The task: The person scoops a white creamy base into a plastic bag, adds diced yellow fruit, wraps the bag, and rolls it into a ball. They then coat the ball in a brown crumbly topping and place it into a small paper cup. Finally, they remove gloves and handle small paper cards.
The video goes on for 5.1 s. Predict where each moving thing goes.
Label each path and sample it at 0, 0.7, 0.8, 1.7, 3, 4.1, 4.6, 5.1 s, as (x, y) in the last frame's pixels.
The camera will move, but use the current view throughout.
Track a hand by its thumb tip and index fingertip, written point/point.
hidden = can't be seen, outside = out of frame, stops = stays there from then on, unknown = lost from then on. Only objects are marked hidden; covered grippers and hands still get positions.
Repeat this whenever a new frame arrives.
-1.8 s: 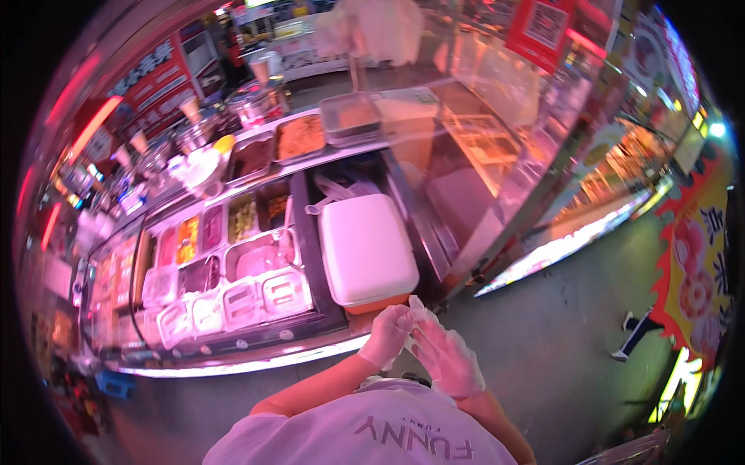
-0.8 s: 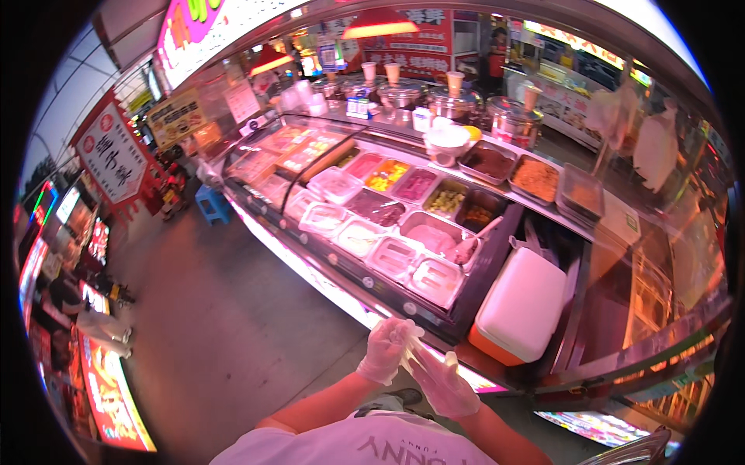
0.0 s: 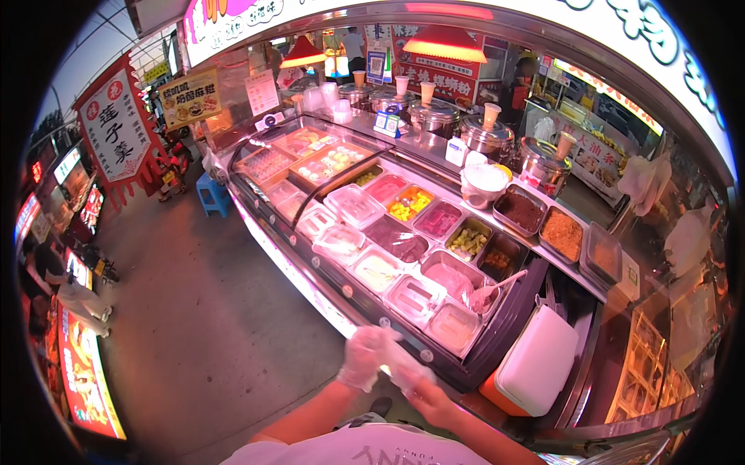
translucent disposable gloves: (382, 358) (357, 352) (354, 357) (528, 316) hidden (566, 337) stops
thick stack of pink-printed paper cards: hidden hidden hidden hidden hidden (496, 278) (476, 299) (458, 321)
left hand: (388, 341)/(392, 340) (346, 313)/(387, 323) (348, 318)/(387, 330) (402, 356)/(421, 348) (502, 259)/(507, 251) (482, 263)/(487, 255) (465, 300)/(465, 299) (447, 321)/(450, 315)
right hand: (407, 393)/(401, 372) (396, 332)/(395, 321) (386, 334)/(384, 330) (544, 313)/(550, 309) (531, 234)/(524, 250) (507, 266)/(497, 272) (496, 301)/(494, 302) (489, 316)/(487, 316)

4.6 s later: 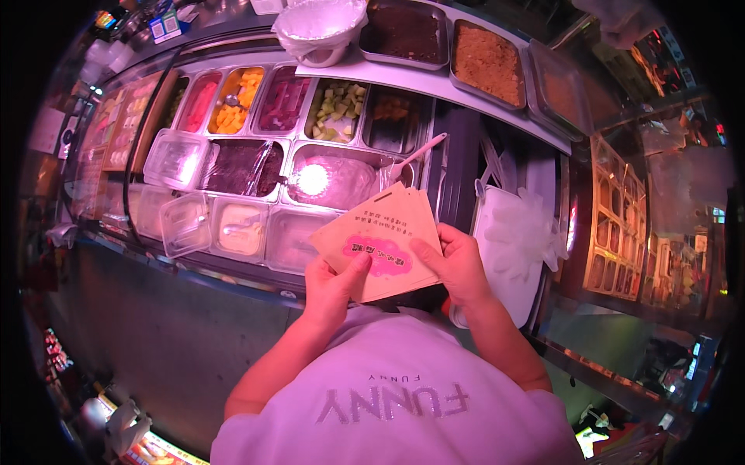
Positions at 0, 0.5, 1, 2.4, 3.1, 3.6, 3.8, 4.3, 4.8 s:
thick stack of pink-printed paper cards: (380, 246) (366, 307) (343, 332) (503, 139) hidden hidden hidden hidden hidden
clear plastic tray lid: (559, 85) (559, 85) (559, 85) (564, 84) (576, 110) (563, 108) (566, 107) (570, 108) (576, 112)
left hand: (362, 258)/(363, 245) (352, 318)/(352, 287) (323, 333)/(326, 300) (489, 110)/(495, 125) (529, 66)/(536, 67) (549, 60)/(555, 59) (556, 59)/(562, 61) (552, 54)/(556, 57) (555, 51)/(560, 56)
right hand: (414, 243)/(410, 237) (410, 288)/(408, 283) (374, 322)/(364, 302) (581, 110)/(577, 115) (570, 119)/(567, 123) (587, 110)/(583, 116) (558, 120)/(557, 120) (550, 115)/(554, 111) (531, 101)/(550, 92)

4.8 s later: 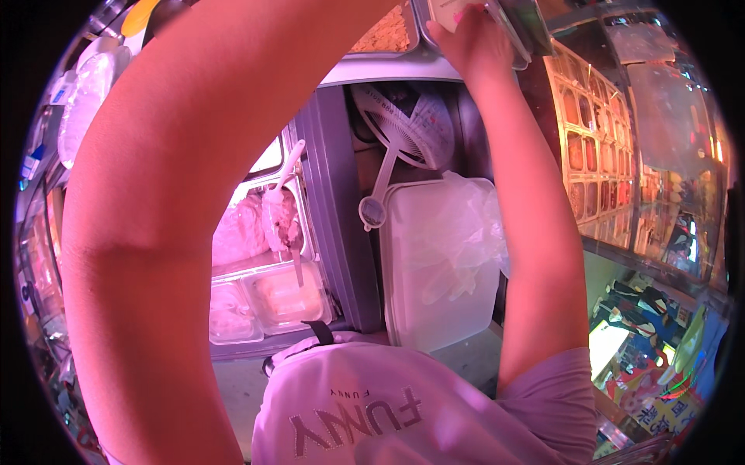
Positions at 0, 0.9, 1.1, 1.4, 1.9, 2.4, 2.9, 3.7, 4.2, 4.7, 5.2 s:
thick stack of pink-printed paper cards: hidden hidden hidden outside (394, 66) (282, 326) (307, 379) (367, 409) (340, 335) (332, 302) (258, 334)
thin bunch of pink-printed paper cards: (456, 14) (463, 9) (463, 6) (494, 67) (534, 237) (456, 267) (435, 303) (405, 296) (365, 291) (342, 291) (324, 291)
clear plastic tray lid: (518, 26) (523, 19) (520, 19) (481, 18) outside stops
left hand: outside outside outside outside (327, 29)/(363, 40) (270, 346)/(262, 307) (289, 398)/(283, 361) (373, 412)/(383, 410) (341, 345)/(338, 326) (324, 317)/(319, 292) (262, 353)/(252, 329)
right hand: (438, 22)/(466, 2) (451, 34)/(468, 31) (453, 35)/(461, 30) (488, 80)/(486, 51) (579, 282)/(588, 268) (510, 314)/(516, 309) (441, 327)/(432, 326) (410, 382)/(420, 389) (440, 305)/(448, 309) (407, 312)/(404, 305) (405, 319)/(398, 315)

